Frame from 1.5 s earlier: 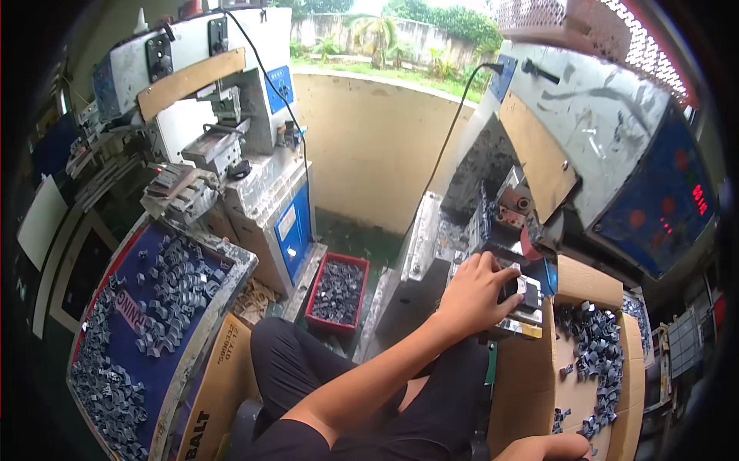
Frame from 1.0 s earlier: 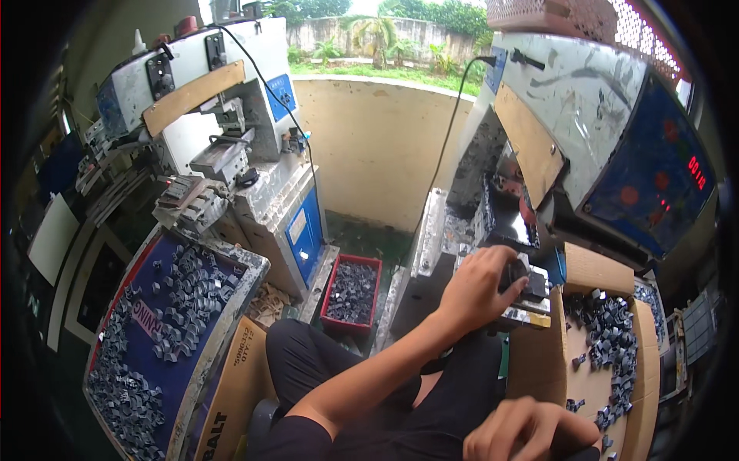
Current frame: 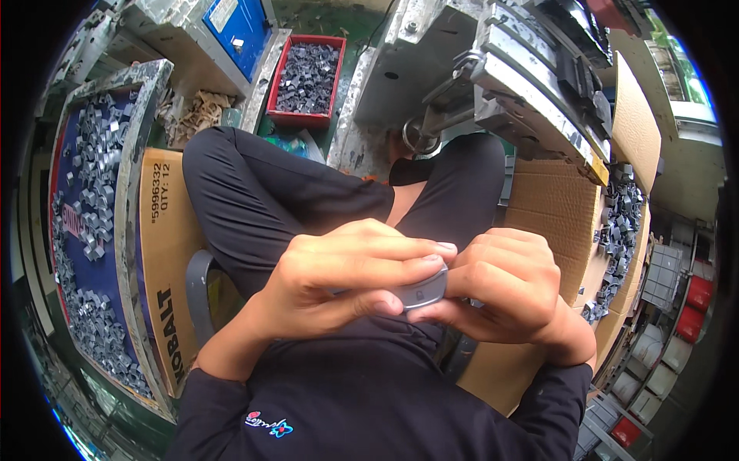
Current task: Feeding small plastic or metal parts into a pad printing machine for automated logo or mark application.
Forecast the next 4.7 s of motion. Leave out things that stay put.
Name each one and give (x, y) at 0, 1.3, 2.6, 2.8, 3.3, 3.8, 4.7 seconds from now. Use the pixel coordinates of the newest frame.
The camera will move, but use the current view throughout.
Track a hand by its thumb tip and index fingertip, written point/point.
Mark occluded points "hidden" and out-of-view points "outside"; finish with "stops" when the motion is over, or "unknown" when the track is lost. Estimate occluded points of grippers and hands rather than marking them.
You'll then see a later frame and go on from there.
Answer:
gray plastic lock button: (423, 290) (427, 304) stops
left hand: (401, 315)/(433, 264) (406, 324)/(439, 276) (402, 352)/(435, 289) (401, 351)/(434, 288) (401, 355)/(433, 289) (400, 349)/(435, 278) (401, 349)/(431, 278)
right hand: (413, 311)/(452, 285) (414, 323)/(465, 308) (414, 324)/(466, 309) (414, 324)/(466, 309) (415, 323)/(464, 308) (414, 324)/(457, 302) (412, 329)/(456, 305)

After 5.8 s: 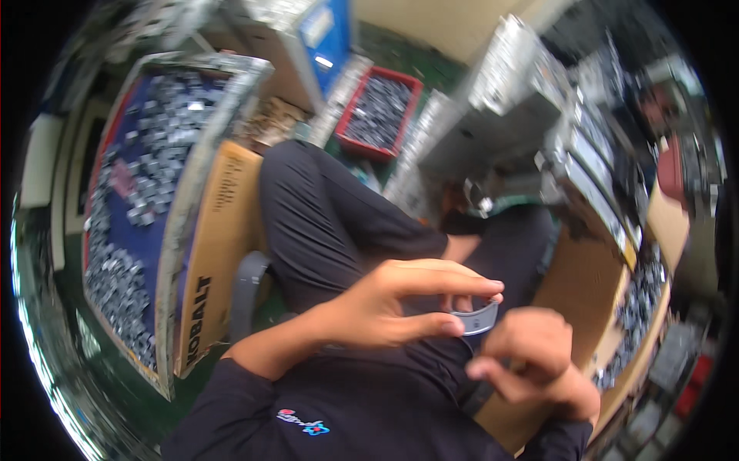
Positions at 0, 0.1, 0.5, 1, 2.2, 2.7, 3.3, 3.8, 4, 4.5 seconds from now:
gray plastic lock button: (476, 319) (463, 286) (416, 256) (145, 196) (157, 181) (144, 186) hidden hidden hidden hidden
left hand: (458, 334)/(494, 288) (454, 302)/(479, 245) (399, 275)/(421, 225) (156, 203)/(139, 181) (169, 177)/(157, 167) (155, 181)/(141, 173) (452, 82)/(462, 68) (623, 177)/(627, 138) (625, 193)/(631, 159) (626, 193)/(631, 157)
right hand: (461, 372)/(483, 360) (434, 431)/(420, 419) outside outside outside outside outside (615, 329)/(616, 323) (615, 313)/(614, 314) (607, 308)/(617, 301)

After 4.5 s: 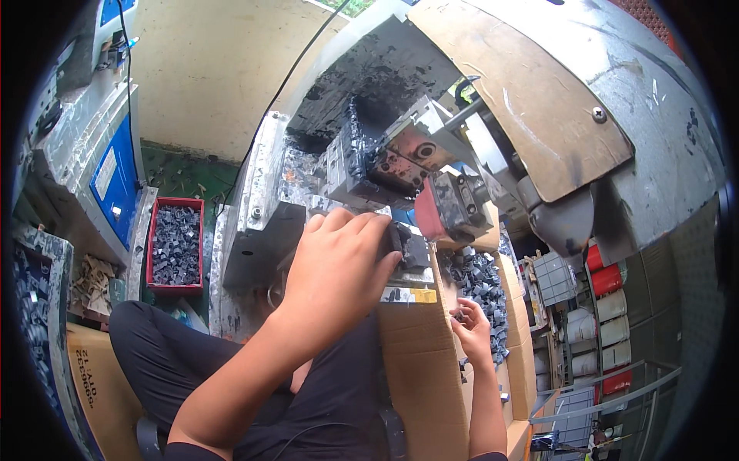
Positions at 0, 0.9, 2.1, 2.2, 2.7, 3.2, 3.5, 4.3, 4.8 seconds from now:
gray plastic lock button: (460, 315) (456, 288) (414, 248) (415, 247) (409, 244) stops
right hand: (449, 319)/(456, 307) (457, 299)/(460, 284) (410, 307)/(421, 263) (408, 307)/(420, 264) (397, 308)/(417, 262) (390, 313)/(417, 262) stops

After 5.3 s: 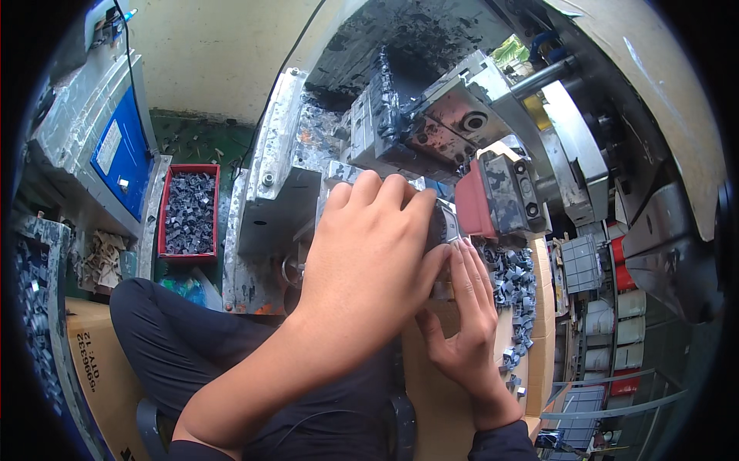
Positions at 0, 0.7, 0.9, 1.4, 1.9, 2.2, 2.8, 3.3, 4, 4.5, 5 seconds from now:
gray plastic lock button: (448, 226) (454, 258) (403, 375) (353, 405) (356, 407) (355, 407) (358, 405) (333, 402) hidden hidden hidden
left hand: (427, 249)/(421, 194) (426, 291)/(445, 236) (383, 394)/(399, 345) (340, 424)/(350, 389) (342, 426)/(352, 391) (342, 426)/(352, 392) (342, 422)/(353, 390) (318, 433)/(319, 390) unknown
right hand: (420, 306)/(457, 247) (452, 302)/(467, 265) (399, 380)/(421, 352) (353, 415)/(368, 396) (355, 416)/(370, 394) (355, 416)/(370, 394) (356, 414)/(371, 392) (366, 394)/(354, 376) (422, 353)/(411, 330) (488, 334)/(489, 310) (475, 360)/(477, 352)

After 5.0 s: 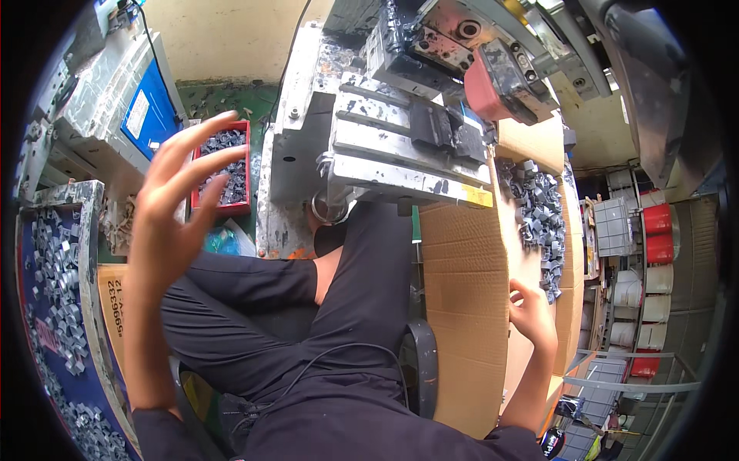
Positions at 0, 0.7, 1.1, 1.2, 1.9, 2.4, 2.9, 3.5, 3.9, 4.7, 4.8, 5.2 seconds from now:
gray plastic lock button: hidden (521, 198) (460, 128) (457, 125) (455, 125) (456, 124) (457, 126) (457, 126) (456, 128) (468, 146) (459, 163) (267, 221)
left hand: (215, 177)/(233, 149) (437, 122)/(442, 93) (426, 120)/(440, 95) (427, 119)/(441, 94) (443, 137)/(443, 102) (444, 142)/(436, 103) (439, 144)/(428, 107) (433, 153)/(431, 105) (438, 150)/(430, 109) (452, 166)/(458, 120) (427, 191)/(433, 131) (273, 243)/(258, 201)
right hand: (500, 297)/(503, 289) (519, 206)/(527, 192) (462, 151)/(470, 132) (459, 147)/(467, 128) (451, 188)/(465, 138) (438, 204)/(468, 148) (430, 208)/(467, 151) (435, 207)/(468, 149) (437, 208)/(467, 150) (479, 188)/(485, 150) (484, 218)/(485, 180) outside

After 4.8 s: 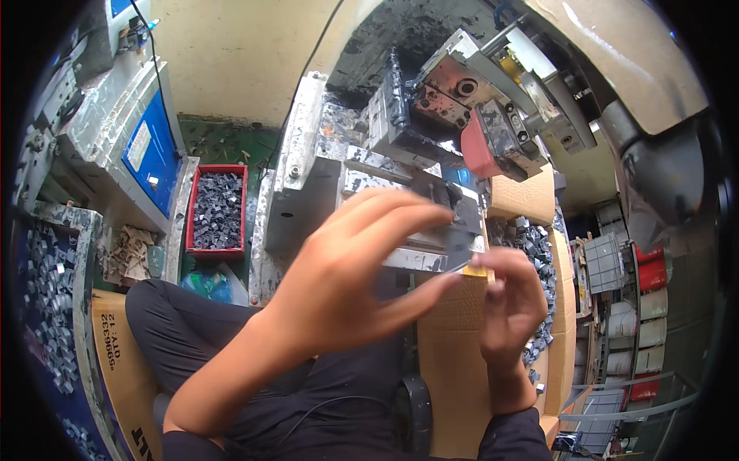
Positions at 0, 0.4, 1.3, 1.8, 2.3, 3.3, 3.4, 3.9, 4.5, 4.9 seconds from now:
gray plastic lock button: (461, 248) (274, 288) outside outside outside (176, 385) (193, 379) (315, 401) (346, 391) (342, 392)
left hand: (429, 272)/(438, 218) (279, 310)/(264, 268) outside outside outside/(236, 449) (183, 421)/(162, 355) (206, 413)/(168, 348) (307, 425)/(332, 362) unknown
right hand: (481, 292)/(483, 255) outside (402, 458)/(395, 452) outside/(402, 460) outside outside outside (351, 414)/(364, 389) (341, 404)/(361, 381) (340, 397)/(363, 383)

